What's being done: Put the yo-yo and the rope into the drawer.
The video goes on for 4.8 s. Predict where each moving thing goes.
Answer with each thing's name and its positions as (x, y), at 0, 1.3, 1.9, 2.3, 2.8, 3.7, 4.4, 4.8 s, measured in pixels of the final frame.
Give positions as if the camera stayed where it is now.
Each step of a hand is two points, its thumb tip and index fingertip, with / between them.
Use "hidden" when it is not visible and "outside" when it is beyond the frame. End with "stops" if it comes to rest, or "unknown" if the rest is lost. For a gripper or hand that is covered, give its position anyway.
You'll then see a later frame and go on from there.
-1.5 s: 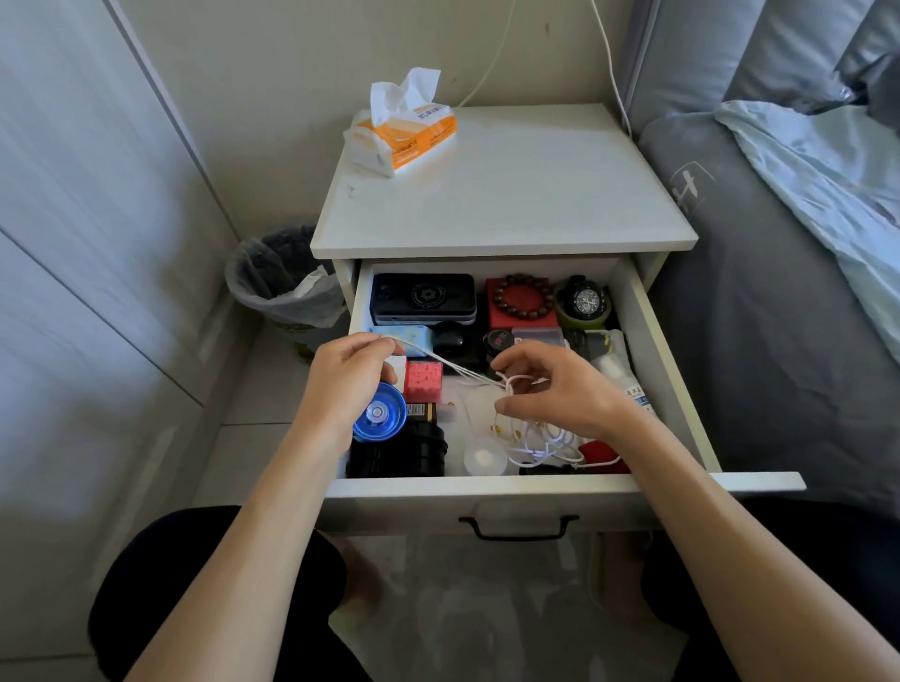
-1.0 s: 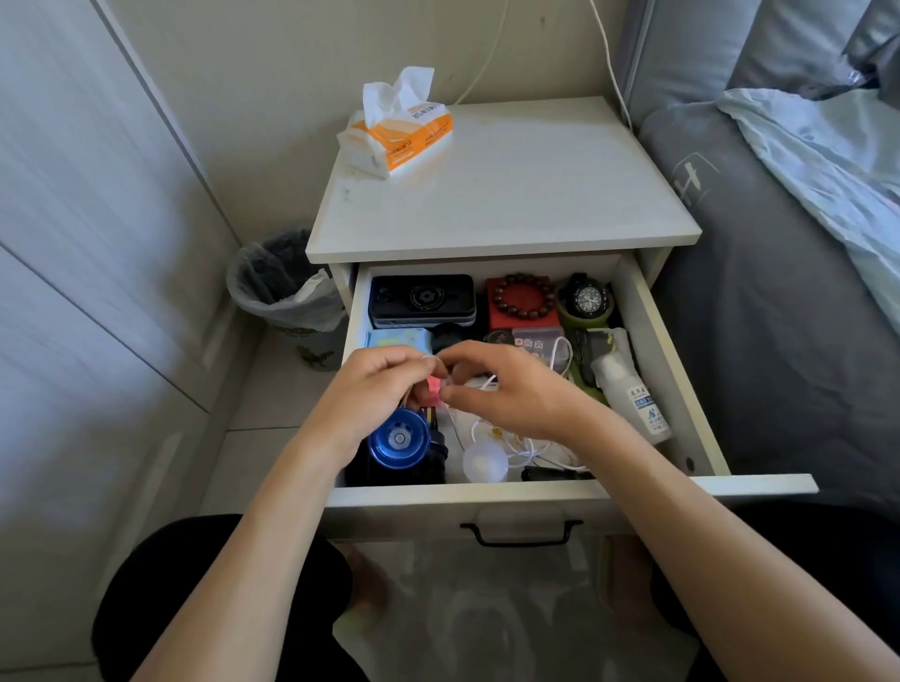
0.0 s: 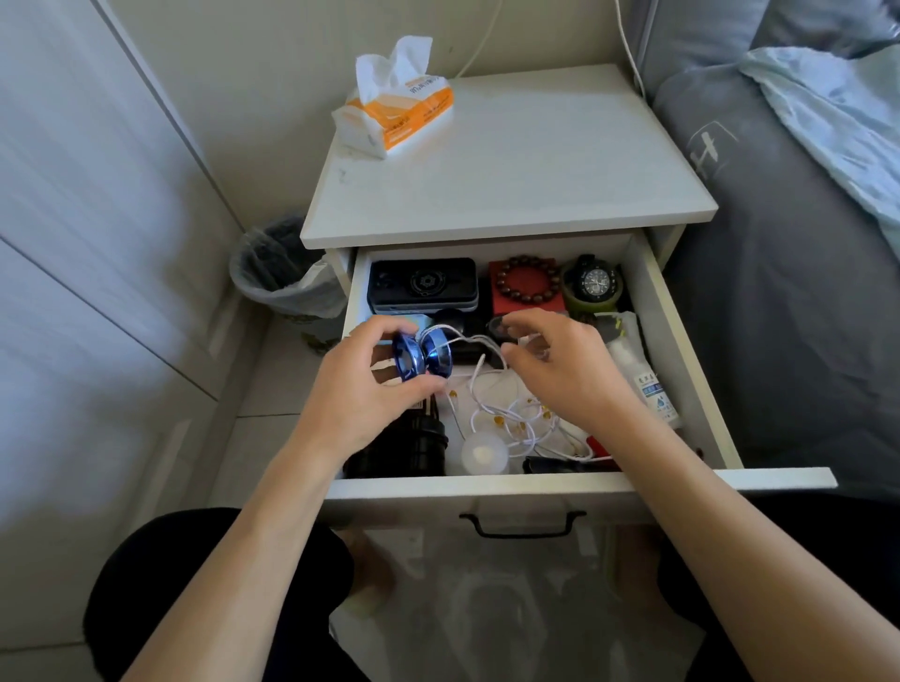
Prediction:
blue metal yo-yo: (422, 354) (360, 354) (380, 386) (397, 387) (374, 369) (375, 378) (413, 371) (504, 430)
thin white yo-yo string: (471, 339) (463, 334) (433, 380) (440, 376) (453, 352) (480, 322) (448, 332) (439, 296)
left hand: (443, 381)/(419, 333) (367, 317)/(378, 333) (394, 359)/(420, 337) (431, 346)/(435, 353) (398, 315)/(385, 347) (389, 339)/(382, 357) (382, 314)/(416, 327) (337, 281)/(368, 293)
right hand: (504, 338)/(496, 317) (532, 328)/(540, 338) (451, 366)/(433, 358) (452, 371)/(451, 374) (492, 349)/(487, 358) (551, 290)/(549, 313) (502, 344)/(510, 363) (519, 306)/(523, 327)

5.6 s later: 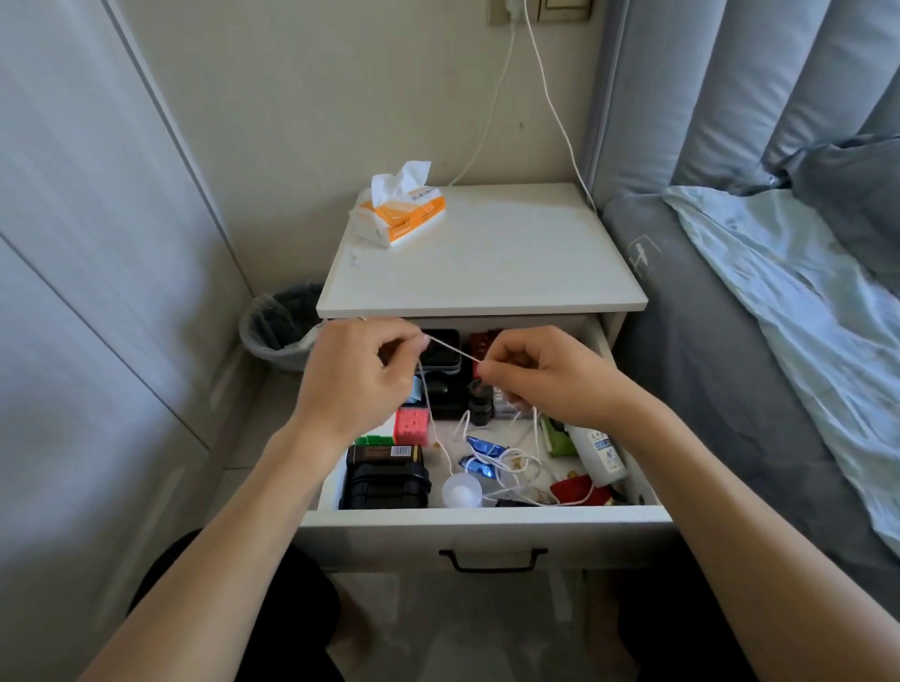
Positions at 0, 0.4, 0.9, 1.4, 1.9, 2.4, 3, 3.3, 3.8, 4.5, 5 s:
blue metal yo-yo: (482, 457) (540, 391) (541, 444) (535, 434) (536, 439) (511, 450) stops
thin white yo-yo string: (451, 347) (431, 308) (449, 342) (478, 357) (491, 397) (492, 411) (467, 380) (441, 404) (465, 397) (438, 560) (438, 534)
white charging cable: (513, 464) (522, 440) (448, 442) (454, 447) (457, 452) (471, 459) (397, 491) (406, 493) (392, 495) stops
left hand: (422, 334)/(428, 351) (351, 324)/(367, 339) (414, 330)/(414, 356) (461, 338)/(465, 361) (484, 360)/(489, 379) (448, 384)/(452, 401) (395, 386)/(403, 408) (435, 389)/(442, 402) (372, 415)/(377, 441) (373, 484)/(385, 493) (400, 551)/(391, 577)
right hand: (478, 365)/(486, 384) (490, 296)/(497, 318) (486, 339)/(501, 361) (484, 345)/(494, 367) (483, 377)/(472, 373) (533, 397)/(527, 367) (535, 370)/(526, 386) (428, 423)/(422, 412) (550, 367)/(536, 392) (439, 475)/(437, 507) (479, 514)/(489, 535)

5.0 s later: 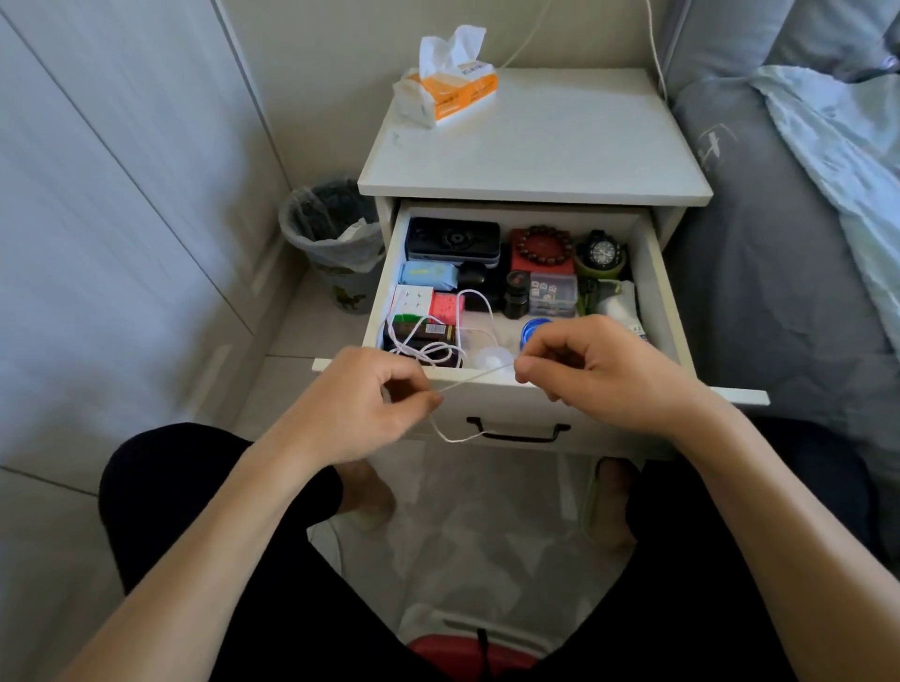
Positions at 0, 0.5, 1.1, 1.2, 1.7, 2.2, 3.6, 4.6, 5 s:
blue metal yo-yo: (536, 332) (536, 332) (536, 332) (536, 332) hidden hidden (561, 358) (523, 286) (524, 300)
thin white yo-yo string: (472, 378) (463, 394) (502, 399) (497, 402) (510, 389) (504, 358) (479, 288) (492, 335) (508, 354)
left hand: (434, 394)/(425, 413) (424, 410)/(408, 421) (463, 413)/(449, 386) (517, 414)/(498, 387) (521, 403)/(513, 379) (507, 375)/(503, 357) (422, 277)/(438, 282) (534, 265)/(536, 278) (519, 320)/(530, 290)
right hand: (515, 359)/(523, 380) (522, 364)/(541, 387) (532, 381)/(531, 391) (520, 384)/(504, 390) (517, 374)/(517, 357) (506, 357)/(501, 340) (532, 313)/(539, 333) (537, 250)/(520, 234) (555, 283)/(535, 271)

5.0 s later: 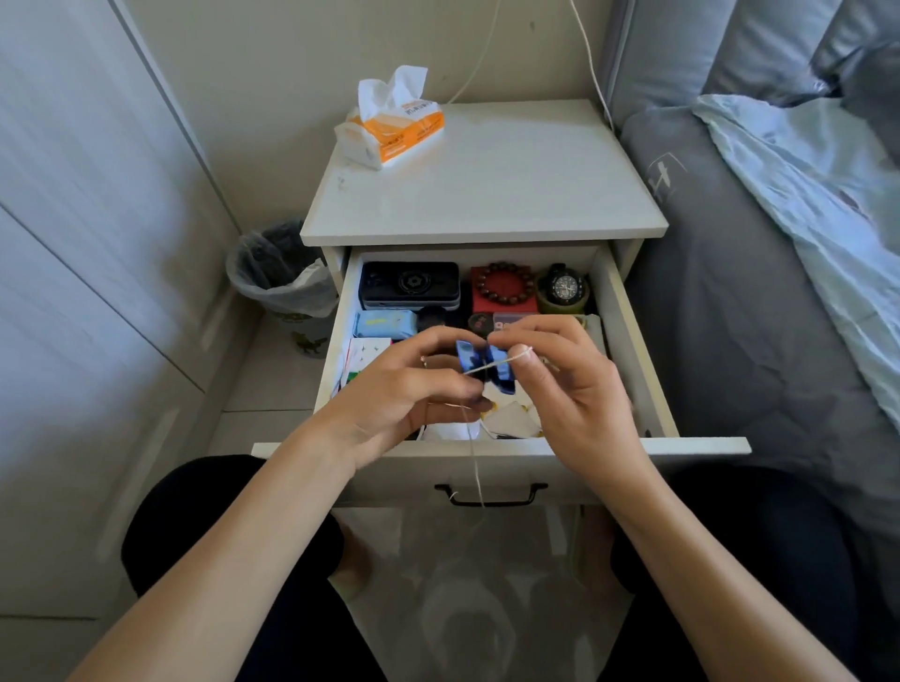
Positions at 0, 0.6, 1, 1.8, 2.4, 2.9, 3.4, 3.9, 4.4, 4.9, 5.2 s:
blue metal yo-yo: (485, 361) (444, 325) (486, 265) (492, 310) (492, 335) (488, 335) (482, 333) (472, 322) (478, 338) (479, 340) (465, 333)
thin white yo-yo string: (471, 429) (469, 391) (482, 371) (548, 430) (562, 421) (552, 417) (548, 419) (539, 424) (544, 421) (569, 416) (550, 443)
left hand: (480, 388)/(491, 351) (446, 329)/(447, 305) (486, 295)/(481, 247) (482, 335)/(488, 283) (481, 358)/(491, 310) (477, 361)/(488, 309) (474, 360)/(488, 310) (467, 349)/(475, 300) (468, 361)/(480, 312) (464, 365)/(478, 314) (462, 360)/(471, 310)
right hand: (516, 348)/(492, 335) (501, 396)/(491, 406) (470, 336)/(455, 340) (511, 287)/(503, 320) (518, 309)/(509, 325) (515, 298)/(504, 311) (515, 295)/(514, 313) (497, 322)/(490, 347) (510, 307)/(506, 334) (525, 304)/(518, 333) (490, 342)/(485, 368)

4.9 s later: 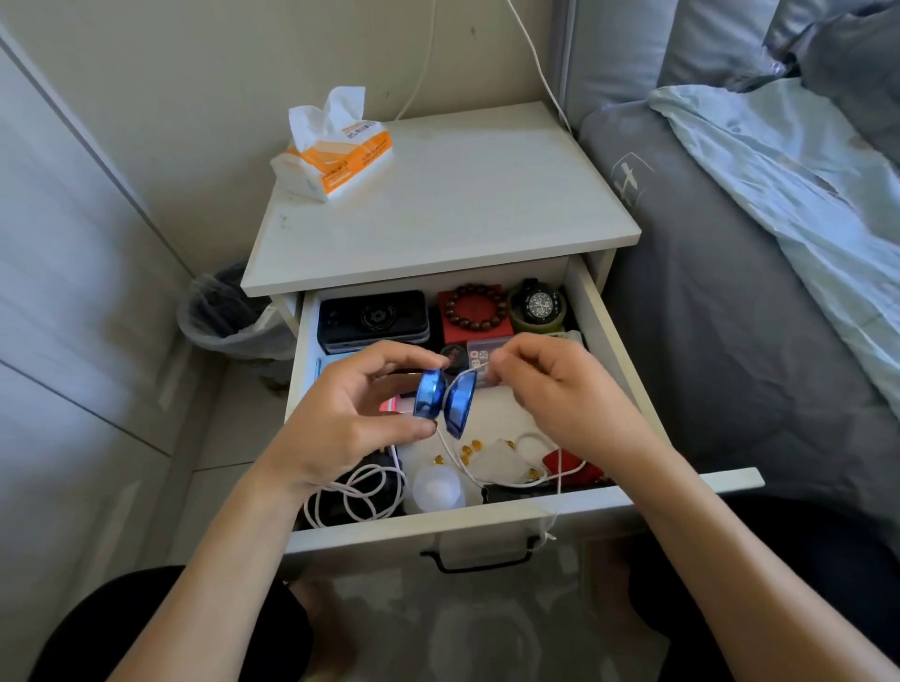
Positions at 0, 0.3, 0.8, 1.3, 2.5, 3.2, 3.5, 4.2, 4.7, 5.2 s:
blue metal yo-yo: (444, 399) (430, 388) (429, 407) (443, 418) (440, 404) (430, 380) (450, 426) (426, 365) (450, 386) (462, 381)
thin white yo-yo string: (558, 478) (539, 515) (541, 497) (553, 502) (530, 521) (552, 498) (468, 393) (446, 411) (437, 384) hidden
left hand: (432, 431)/(440, 370) (430, 419)/(434, 362) (422, 438)/(429, 380) (432, 442)/(437, 384) (432, 434)/(440, 378) (420, 414)/(420, 356) (439, 451)/(449, 395) (425, 401)/(418, 348) (432, 412)/(439, 356) (462, 379)/(455, 354)
right hand: (493, 350)/(488, 385) (458, 400)/(455, 430) (476, 372)/(468, 395) (481, 371)/(473, 394) (452, 419)/(450, 449) (483, 403)/(479, 430) (474, 385)/(470, 416) (469, 431)/(473, 454) (487, 379)/(470, 392) (482, 383)/(494, 405)

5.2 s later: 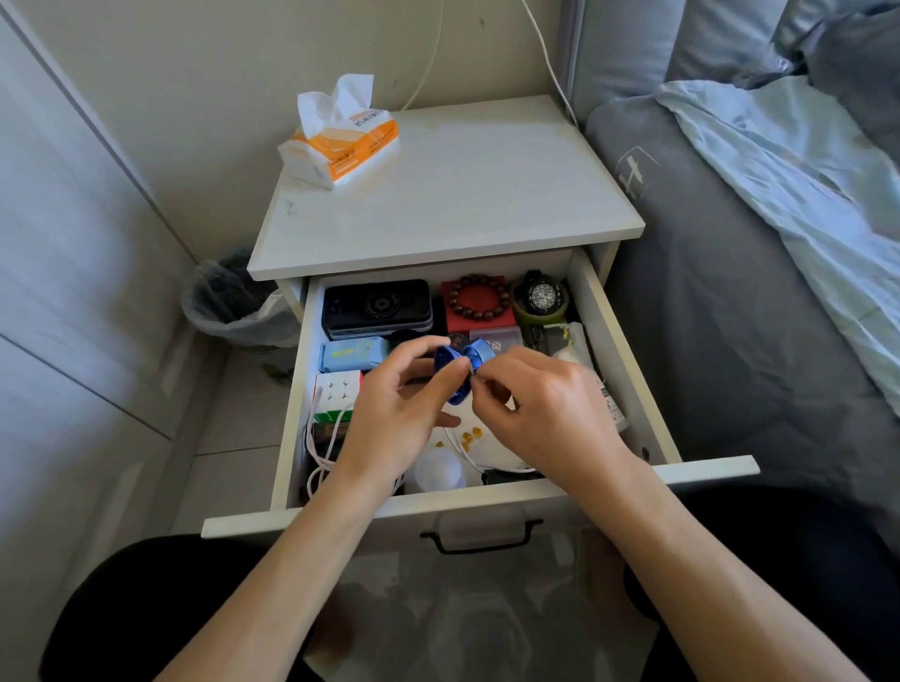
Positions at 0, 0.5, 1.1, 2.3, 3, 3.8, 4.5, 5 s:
blue metal yo-yo: (463, 366) (465, 375) (451, 391) (276, 348) (401, 382) (384, 350) (413, 379) (433, 401)
white charging cable: (326, 457) (326, 457) (326, 457) (375, 445) (509, 428) (557, 396) stops
left hand: (463, 363)/(456, 339) (464, 391)/(461, 346) (452, 414)/(456, 385) (268, 353)/(269, 353) (396, 383)/(395, 389) (380, 351)/(378, 356) (408, 385)/(410, 383) (438, 409)/(430, 401)
right hand: (483, 367)/(494, 389) (472, 388)/(477, 364) (466, 402)/(461, 407) (373, 390)/(384, 393) (501, 403)/(513, 389) (428, 409)/(418, 413) (467, 453)/(467, 453) (471, 456)/(468, 450)

